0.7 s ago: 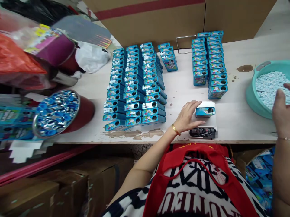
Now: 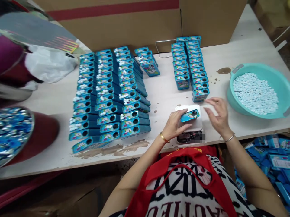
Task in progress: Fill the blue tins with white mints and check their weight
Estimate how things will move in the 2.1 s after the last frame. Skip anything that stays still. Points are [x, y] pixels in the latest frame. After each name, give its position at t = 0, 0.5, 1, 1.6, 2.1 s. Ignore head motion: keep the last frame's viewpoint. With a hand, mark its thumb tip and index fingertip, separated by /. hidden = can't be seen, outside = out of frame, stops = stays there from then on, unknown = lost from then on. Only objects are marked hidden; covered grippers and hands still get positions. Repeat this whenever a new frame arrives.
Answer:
blue mint tin: [189, 116] [191, 116] [191, 114] [185, 87] [184, 85]
left hand: [191, 126]/[189, 110] [192, 123]/[190, 110] [192, 120]/[190, 111] [184, 90]/[183, 83] [152, 62]/[154, 61]
right hand: [209, 106]/[208, 100] [247, 101]/[247, 98] [206, 102]/[203, 95] [211, 111]/[210, 108] [216, 116]/[215, 114]

